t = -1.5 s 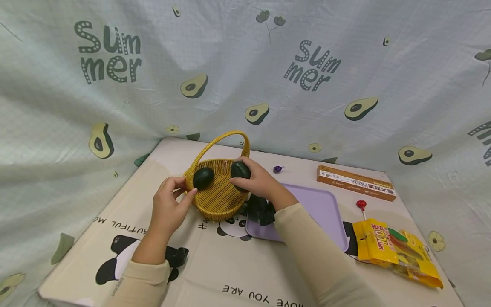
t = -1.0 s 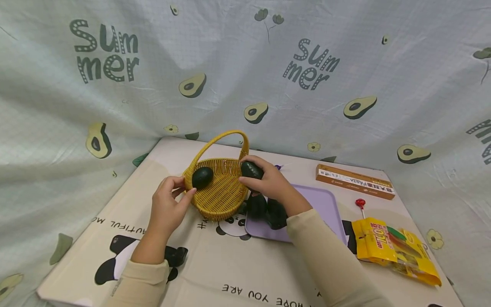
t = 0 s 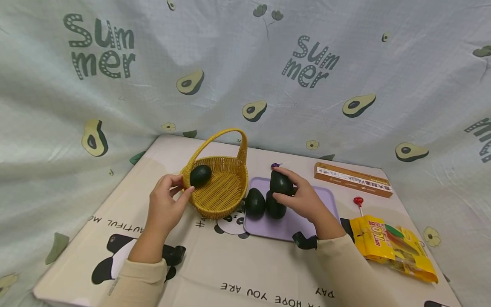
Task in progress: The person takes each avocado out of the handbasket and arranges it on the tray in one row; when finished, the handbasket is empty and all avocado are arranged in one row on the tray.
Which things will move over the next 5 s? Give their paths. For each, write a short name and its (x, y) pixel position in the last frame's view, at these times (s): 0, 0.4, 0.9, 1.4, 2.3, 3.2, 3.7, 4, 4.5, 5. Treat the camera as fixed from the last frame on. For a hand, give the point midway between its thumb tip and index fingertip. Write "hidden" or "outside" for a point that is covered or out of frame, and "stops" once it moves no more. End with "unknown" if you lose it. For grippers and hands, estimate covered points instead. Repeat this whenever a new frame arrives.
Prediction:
dark green avocado: (281, 183) (291, 187) (297, 194) (296, 202) (296, 206) stops
right hand: (270, 182) (279, 185) (288, 194) (292, 201) (290, 205) (293, 197) (286, 189) (278, 185) (265, 178) (252, 172)

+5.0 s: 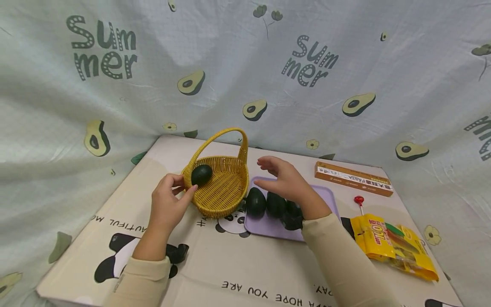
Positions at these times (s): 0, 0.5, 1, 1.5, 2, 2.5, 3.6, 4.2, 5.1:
right hand: (253, 171) (243, 167) (234, 163) (227, 161) (220, 160) (215, 159) (204, 165) (197, 167) (196, 177)

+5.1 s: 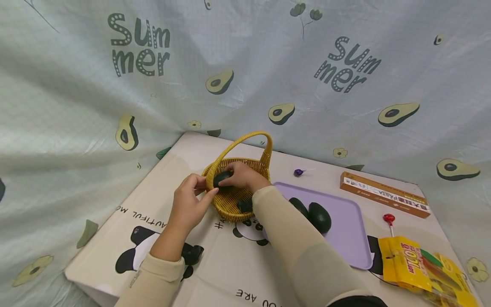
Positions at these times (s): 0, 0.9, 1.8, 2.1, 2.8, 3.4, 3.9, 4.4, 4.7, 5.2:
dark green avocado: (223, 179) (241, 171) (259, 172) (270, 171) (301, 182) (323, 187) (337, 196) (343, 205) (343, 209) (344, 216)
right hand: (218, 177) (229, 172) (247, 173) (256, 173) (287, 183) (311, 186) (326, 195) (333, 202) (334, 206) (335, 214)

